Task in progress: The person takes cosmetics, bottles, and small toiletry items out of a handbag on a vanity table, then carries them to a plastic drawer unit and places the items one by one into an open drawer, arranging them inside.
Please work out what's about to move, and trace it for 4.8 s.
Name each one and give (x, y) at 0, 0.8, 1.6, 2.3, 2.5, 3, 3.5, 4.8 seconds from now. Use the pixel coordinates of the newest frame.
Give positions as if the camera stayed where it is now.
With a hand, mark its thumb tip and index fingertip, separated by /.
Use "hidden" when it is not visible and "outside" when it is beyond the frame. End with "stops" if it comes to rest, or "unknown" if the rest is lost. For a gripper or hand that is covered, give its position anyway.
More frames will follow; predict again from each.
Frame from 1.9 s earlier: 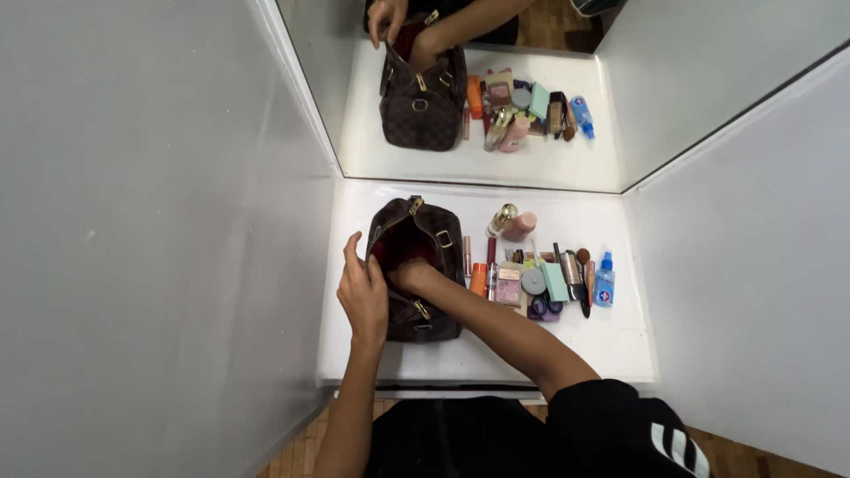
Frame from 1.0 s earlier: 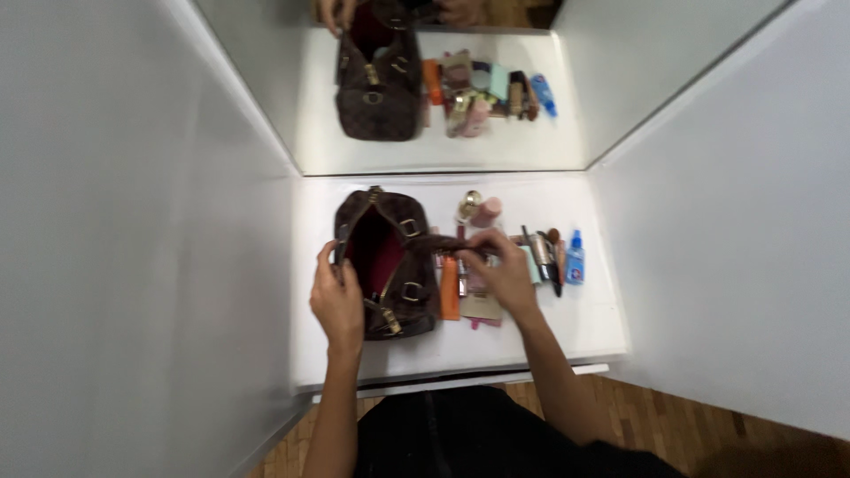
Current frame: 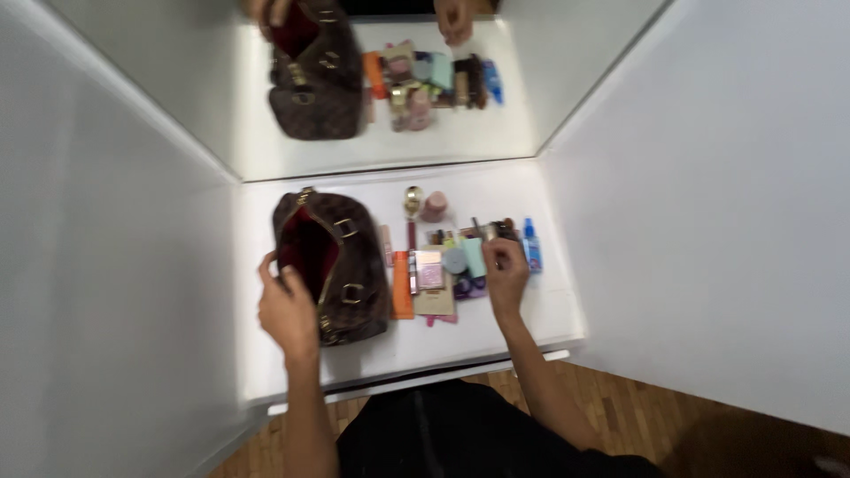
black mascara tube: hidden hidden hidden (410, 233) (491, 238) (488, 283) stops
left hand: (287, 271)/(273, 258) (273, 270)/(259, 246) (269, 262)/(251, 238) (289, 272)/(272, 248) (339, 286)/(318, 271) (348, 300)/(350, 279) (378, 308)/(375, 308) (373, 309)/(374, 310)
right hand: (485, 246)/(489, 248) (304, 278)/(313, 276) (285, 286)/(288, 291) (432, 240)/(442, 231) (499, 250)/(510, 250) (433, 246)/(435, 239) (344, 293)/(342, 291) (509, 252)/(513, 250)

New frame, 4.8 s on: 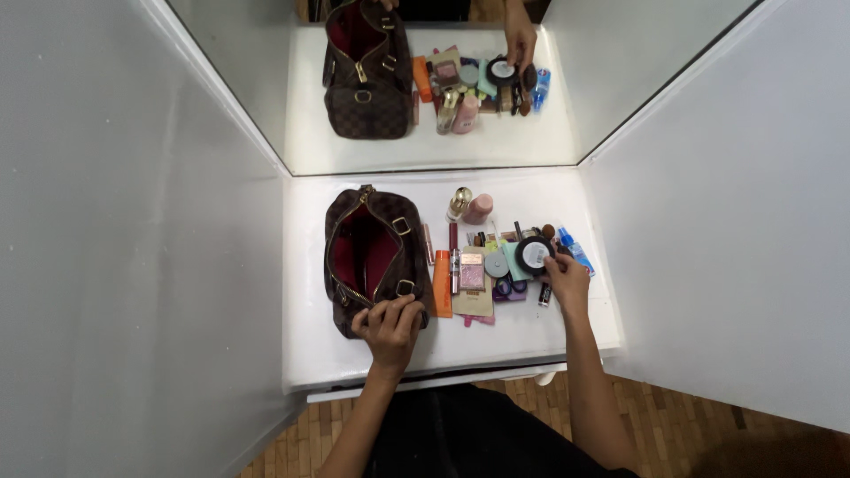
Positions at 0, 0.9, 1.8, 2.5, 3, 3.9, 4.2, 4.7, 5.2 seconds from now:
thin brown cosmetic pencil: hidden hidden hidden (496, 249) (526, 266) stops
left hand: (415, 304)/(417, 305) (327, 257)/(316, 235) (324, 254)/(314, 232) (339, 264)/(329, 247) (340, 258)/(331, 238) (319, 264)/(306, 241) (322, 262)/(309, 239) (326, 262)/(316, 240) (331, 261)/(312, 239)
right hand: (545, 258)/(549, 257) (359, 295)/(359, 290) (328, 271)/(333, 277) (504, 226)/(504, 218) (371, 267)/(362, 259) (347, 272)/(345, 262) (358, 265)/(356, 256) (466, 258)/(475, 259) (414, 266)/(417, 257)

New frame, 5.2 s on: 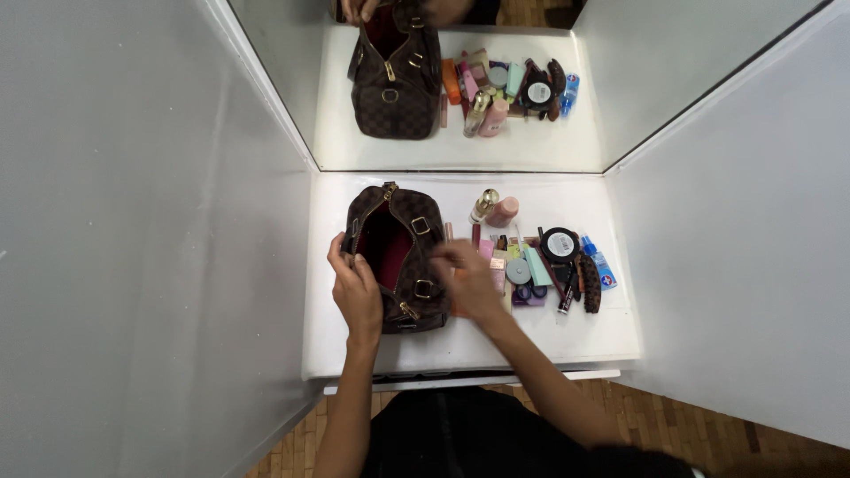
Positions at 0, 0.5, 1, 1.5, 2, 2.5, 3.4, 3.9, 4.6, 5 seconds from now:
brown checkered handbag: (396, 258) (396, 261) (398, 261) (396, 259) (396, 258) (415, 274) (401, 259) (402, 263) (397, 260) (395, 254)
purple mascara tube: hidden hidden hidden (455, 251) (464, 231) stops
left hand: (357, 257)/(340, 234) (352, 258)/(333, 236) (355, 256)/(338, 233) (355, 260)/(339, 237) (360, 258)/(348, 236) (359, 295)/(343, 289) (367, 186)/(372, 170) (382, 189)/(385, 188) (371, 185)/(370, 173) (446, 245)/(445, 229)
right hand: (437, 266)/(441, 257) (369, 250)/(371, 245) (367, 260)/(367, 252) (458, 238)/(459, 229) (447, 280)/(408, 250) (471, 314)/(466, 303) (403, 187)/(398, 169) (392, 191)/(396, 184) (429, 309)/(428, 284) (473, 222)/(476, 189)

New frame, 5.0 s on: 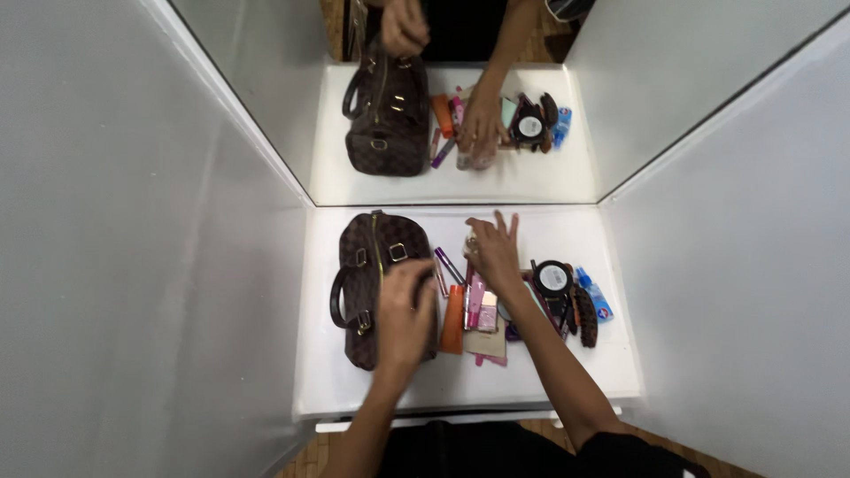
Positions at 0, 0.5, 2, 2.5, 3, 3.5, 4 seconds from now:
perfume bottle with gold cap: (473, 246) (529, 302) outside outside outside outside outside
left hand: (432, 284)/(432, 268) (491, 313)/(497, 284) outside outside outside outside outside
right hand: (466, 254)/(468, 222) (514, 309)/(542, 284) outside outside outside outside outside

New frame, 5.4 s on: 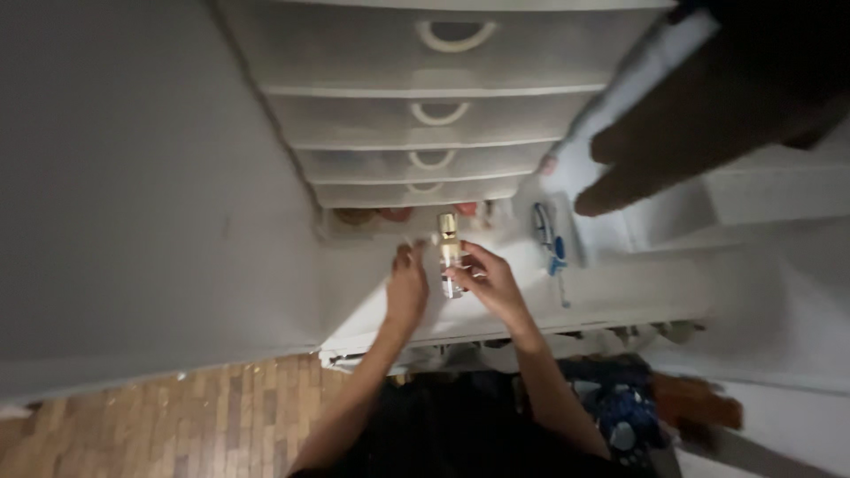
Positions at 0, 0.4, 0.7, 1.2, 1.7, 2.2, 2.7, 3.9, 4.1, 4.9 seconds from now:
perfume bottle with gold cap: (450, 254) (401, 249) (365, 244) (348, 234) hidden hidden hidden hidden hidden hidden
left hand: (417, 270)/(422, 242) (408, 327)/(423, 293) (395, 323)/(393, 293) (407, 302)/(402, 273) (403, 275)/(389, 237) (260, 437)/(262, 427) outside outside outside outside
right hand: (448, 271)/(450, 246) (404, 261)/(406, 256) (365, 252)/(373, 257) (399, 252)/(392, 236) (407, 288)/(397, 280) (218, 456)/(213, 455) outside outside outside outside

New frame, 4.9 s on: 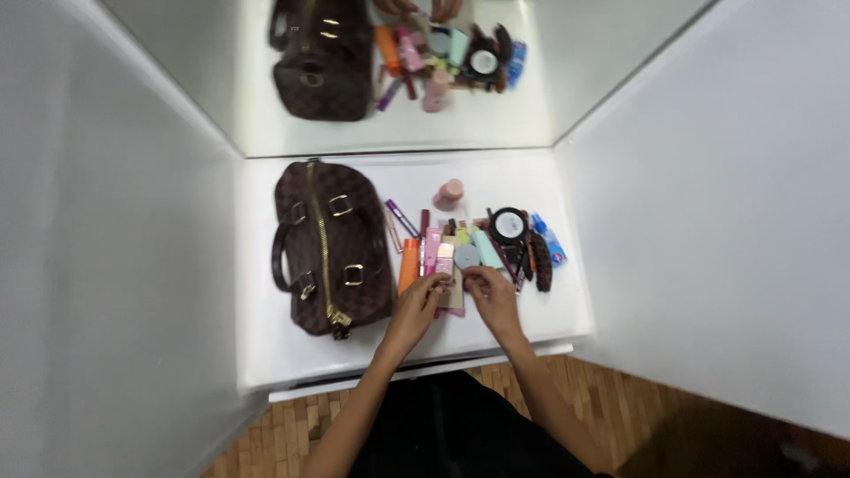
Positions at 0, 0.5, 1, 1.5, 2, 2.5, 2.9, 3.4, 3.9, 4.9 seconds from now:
round black powder compact: (509, 224) (509, 226) (505, 227) (547, 350) (716, 416) outside outside outside outside outside
left hand: (439, 287)/(446, 275) (462, 283)/(470, 276) (453, 318)/(458, 304) (515, 365)/(513, 342) (698, 425)/(689, 402) outside outside outside outside outside
right hand: (468, 281)/(467, 271) (504, 251)/(508, 217) (504, 246)/(511, 235) (555, 358)/(548, 333) (705, 423)/(700, 401) outside outside outside outside outside

